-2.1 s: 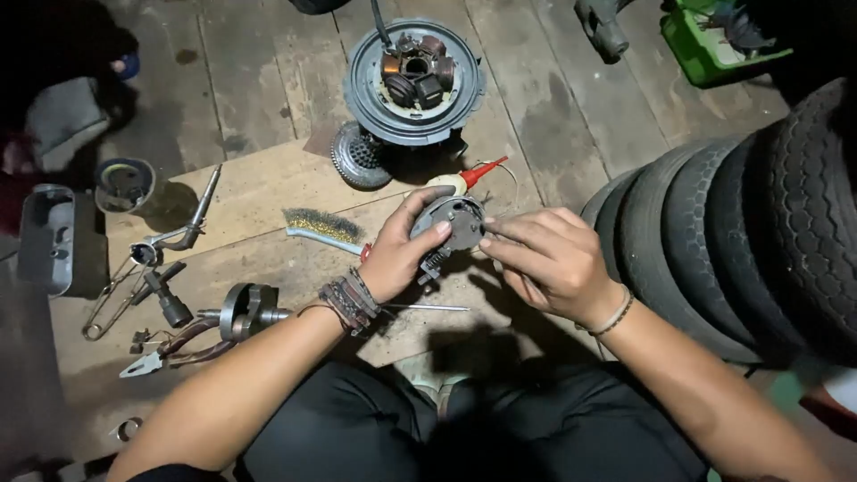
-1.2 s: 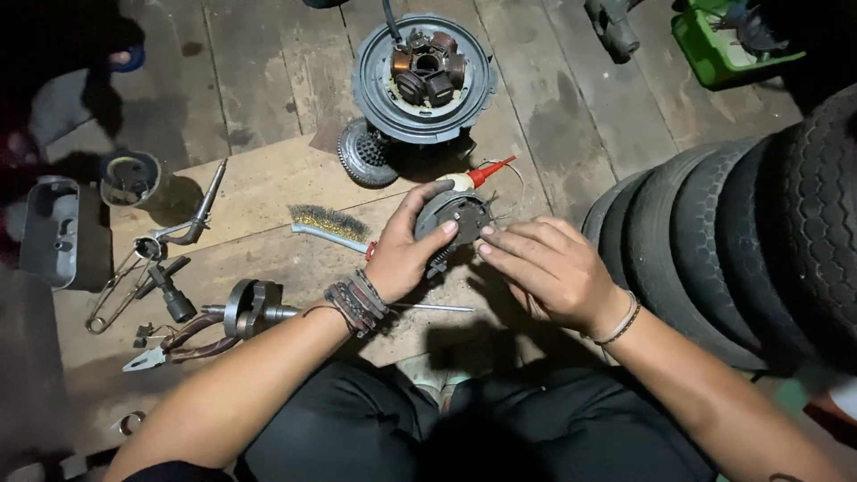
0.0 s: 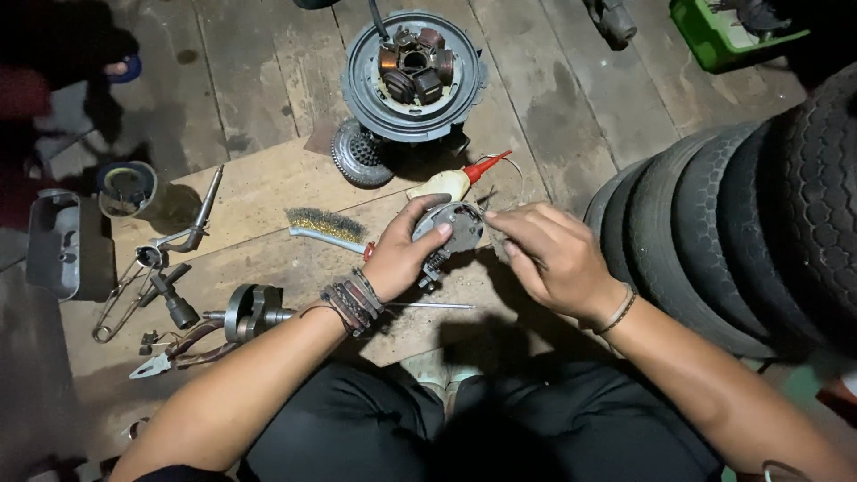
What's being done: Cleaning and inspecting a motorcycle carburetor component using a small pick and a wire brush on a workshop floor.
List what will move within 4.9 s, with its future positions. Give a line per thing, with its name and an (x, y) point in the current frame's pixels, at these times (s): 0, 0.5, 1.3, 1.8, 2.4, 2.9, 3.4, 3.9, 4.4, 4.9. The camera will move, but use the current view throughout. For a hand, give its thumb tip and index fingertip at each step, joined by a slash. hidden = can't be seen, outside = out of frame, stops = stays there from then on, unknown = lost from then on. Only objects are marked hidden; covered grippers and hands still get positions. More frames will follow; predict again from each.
round gray metal engine component: (451, 233) (447, 229) (447, 227) (445, 227) (448, 231) (460, 219) (426, 232) (443, 225) (440, 229) (418, 220)
thin metal pick: (501, 232) (516, 237) (497, 242) (542, 223) (489, 234) (518, 229) (557, 223) (512, 258) (519, 255) (526, 253)
left hand: (451, 229)/(447, 193) (449, 229)/(444, 191) (452, 226)/(439, 190) (441, 218)/(438, 187) (454, 224)/(440, 201) (466, 213)/(450, 197) (416, 227)/(412, 191) (442, 228)/(430, 186) (441, 221)/(429, 201) (403, 221)/(404, 180)
right hand: (505, 245)/(487, 221) (510, 240)/(489, 220) (495, 241)/(477, 224) (541, 220)/(520, 195) (490, 231)/(476, 222) (520, 227)/(502, 205) (536, 221)/(518, 209) (504, 253)/(487, 245) (528, 208)/(508, 203) (525, 252)/(504, 243)

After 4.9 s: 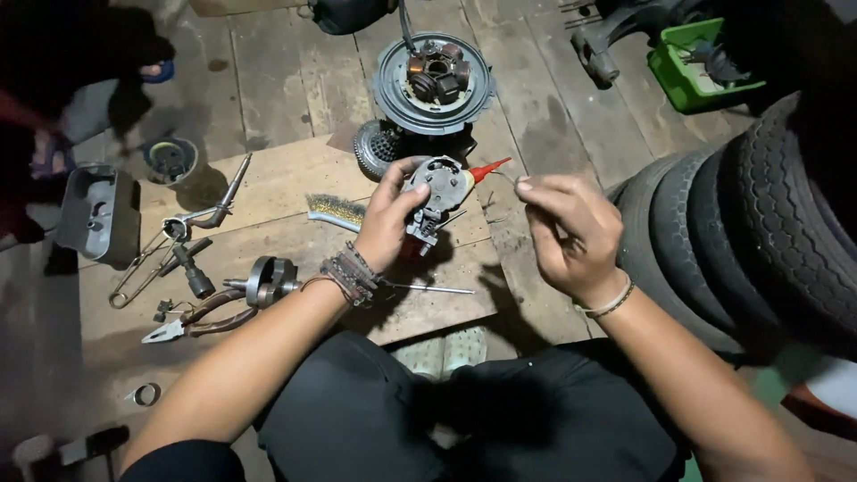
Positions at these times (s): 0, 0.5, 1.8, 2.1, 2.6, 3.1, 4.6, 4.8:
round gray metal engine component: (438, 190) (466, 210) (458, 218) (451, 212) (463, 219) (464, 217) (462, 228) (457, 228)
thin metal pick: (533, 198) (509, 206) (508, 224) (546, 194) (542, 213) (526, 226) (564, 192) (567, 186)
left hand: (427, 187)/(427, 158) (466, 210)/(462, 171) (451, 209)/(453, 188) (438, 203)/(446, 185) (459, 217)/(460, 188) (468, 222)/(462, 189) (463, 226)/(457, 199) (460, 224)/(453, 199)
right hand: (531, 199)/(516, 189) (510, 221)/(493, 211) (506, 211)/(487, 208) (543, 192)/(526, 182) (535, 211)/(517, 194) (512, 211)/(499, 206) (564, 187)/(550, 185) (564, 178)/(552, 169)

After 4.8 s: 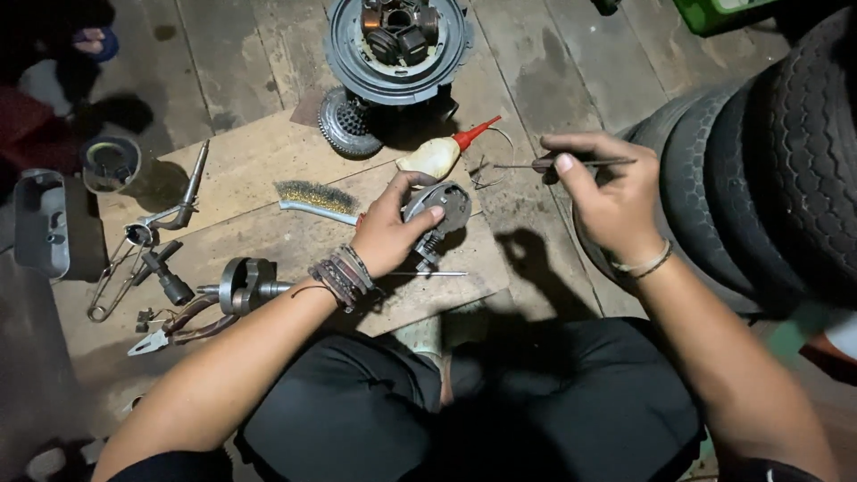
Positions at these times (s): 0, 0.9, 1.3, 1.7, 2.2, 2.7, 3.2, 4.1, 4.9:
thin metal pick: (562, 163) (501, 188) (501, 186) (508, 184) (504, 183) (508, 180) (511, 181) (505, 185) (510, 180)
left hand: (442, 211)/(433, 180) (456, 224)/(442, 202) (444, 207)/(431, 191) (444, 210)/(433, 196) (439, 210)/(428, 196) stops
right hand: (559, 154)/(543, 144) (503, 190)/(495, 186) (492, 191)/(479, 180) (514, 185)/(509, 179) (503, 174)/(495, 176) (513, 171)/(506, 175) (499, 177)/(491, 192) (510, 189)/(500, 182) (516, 172)/(508, 172)

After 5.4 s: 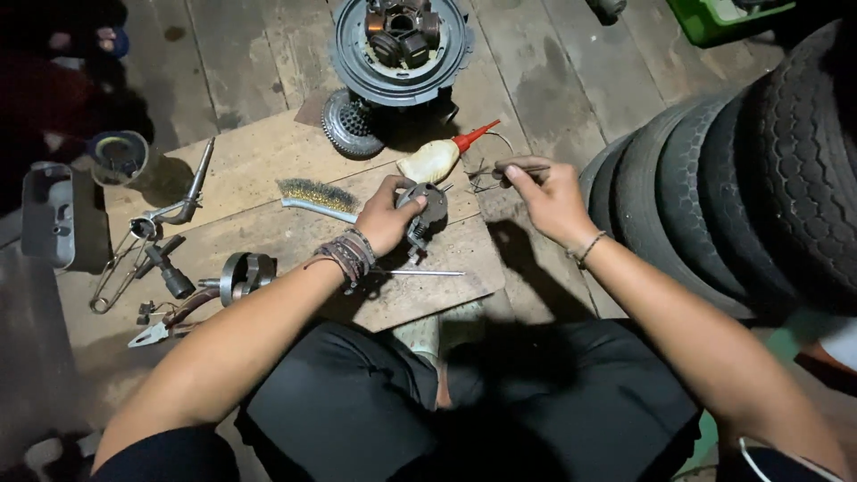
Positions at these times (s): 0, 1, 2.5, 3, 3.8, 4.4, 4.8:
round gray metal engine component: (424, 209) (425, 187) (435, 204) (441, 213) (438, 208) (427, 210) (428, 204)
thin metal pick: (505, 170) (509, 169) (492, 194) (494, 212) (492, 219) (493, 207) (521, 185)
left hand: (425, 199)/(413, 185) (414, 183)/(412, 154) (424, 196)/(424, 173) (429, 203)/(437, 182) (433, 199)/(439, 177) (422, 205)/(421, 177) (417, 206)/(421, 169)
right hand: (511, 166)/(501, 165) (513, 166)/(505, 159) (483, 191)/(464, 180) (483, 206)/(470, 196) (482, 215)/(470, 202) (486, 203)/(476, 197) (519, 186)/(503, 177)

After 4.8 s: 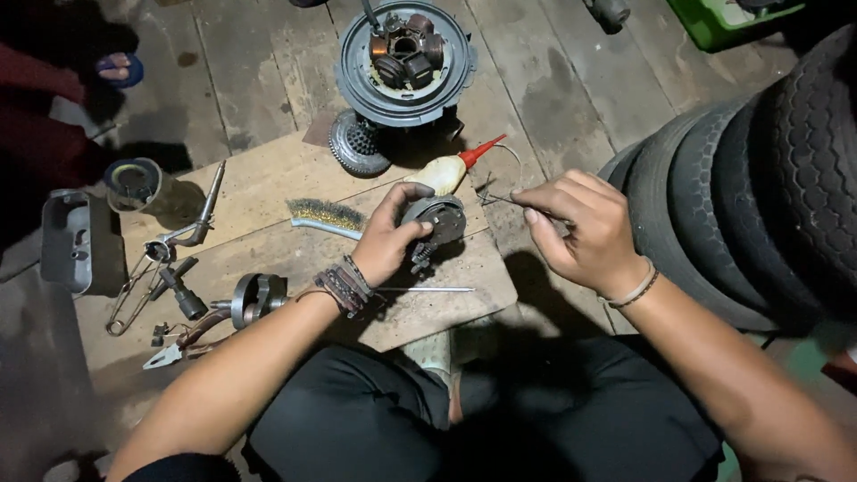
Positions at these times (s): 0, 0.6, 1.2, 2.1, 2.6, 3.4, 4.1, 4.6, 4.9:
round gray metal engine component: (437, 225) (436, 234) (445, 234) (457, 239) (455, 238) (452, 233) (454, 232) (447, 230) (447, 231)
thin metal pick: (530, 208) (527, 207) (518, 225) (509, 228) (512, 227) (499, 236) (513, 229) (527, 205) (524, 185)
left hand: (426, 227)/(429, 190) (418, 232)/(442, 196) (430, 240)/(447, 200) (446, 240)/(461, 205) (445, 235)/(460, 206) (442, 226)/(447, 207) (442, 229)/(447, 204) (432, 221)/(441, 205) (437, 226)/(441, 202)
right hand: (528, 208)/(511, 200) (528, 203)/(512, 199) (511, 223)/(495, 218) (498, 223)/(482, 219) (504, 221)/(489, 214) (489, 228)/(477, 222) (500, 223)/(486, 218) (520, 203)/(506, 194) (535, 181)/(518, 174)

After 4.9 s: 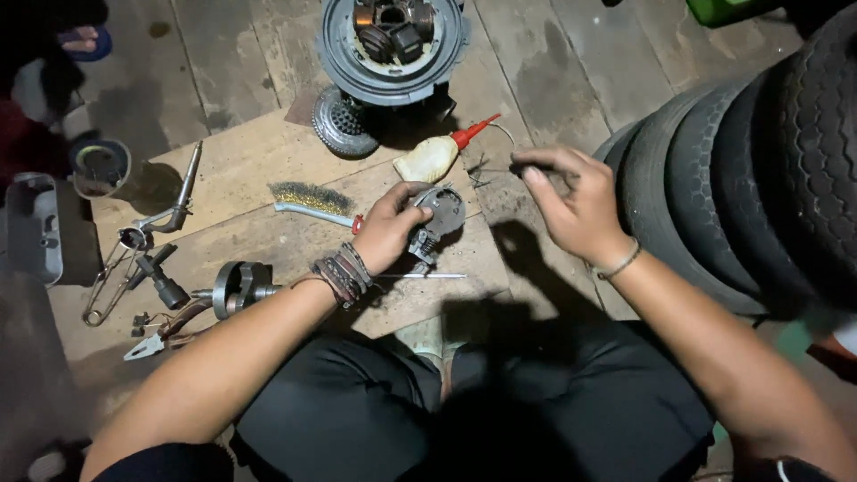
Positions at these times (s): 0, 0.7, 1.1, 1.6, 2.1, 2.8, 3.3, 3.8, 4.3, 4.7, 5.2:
round gray metal engine component: (438, 217) (428, 215) (410, 204) (368, 223) (262, 308) (260, 295) (326, 286) (325, 280) (320, 276) (329, 269) (327, 234)
thin metal pick: (520, 169) (501, 182) (485, 195) (476, 189) (365, 235) (328, 260) (366, 254) (370, 256) (362, 253) (372, 243) hidden
left hand: (428, 211)/(432, 185) (422, 211)/(417, 188) (403, 197)/(398, 174) (358, 212)/(352, 185) (240, 301)/(248, 269) (242, 297)/(245, 256) (307, 280)/(313, 241) (304, 273)/(311, 239) (293, 264)/(307, 230) (308, 259)/(319, 231) (306, 217)/(313, 193)
right hand: (531, 165)/(513, 157) (502, 184)/(488, 176) (486, 191)/(475, 180) (479, 190)/(470, 174) (361, 240)/(346, 233) (328, 266)/(309, 260) (357, 253)/(337, 249) (368, 254)/(345, 249) (357, 258)/(345, 251) (363, 248)/(348, 244) (360, 209)/(355, 201)

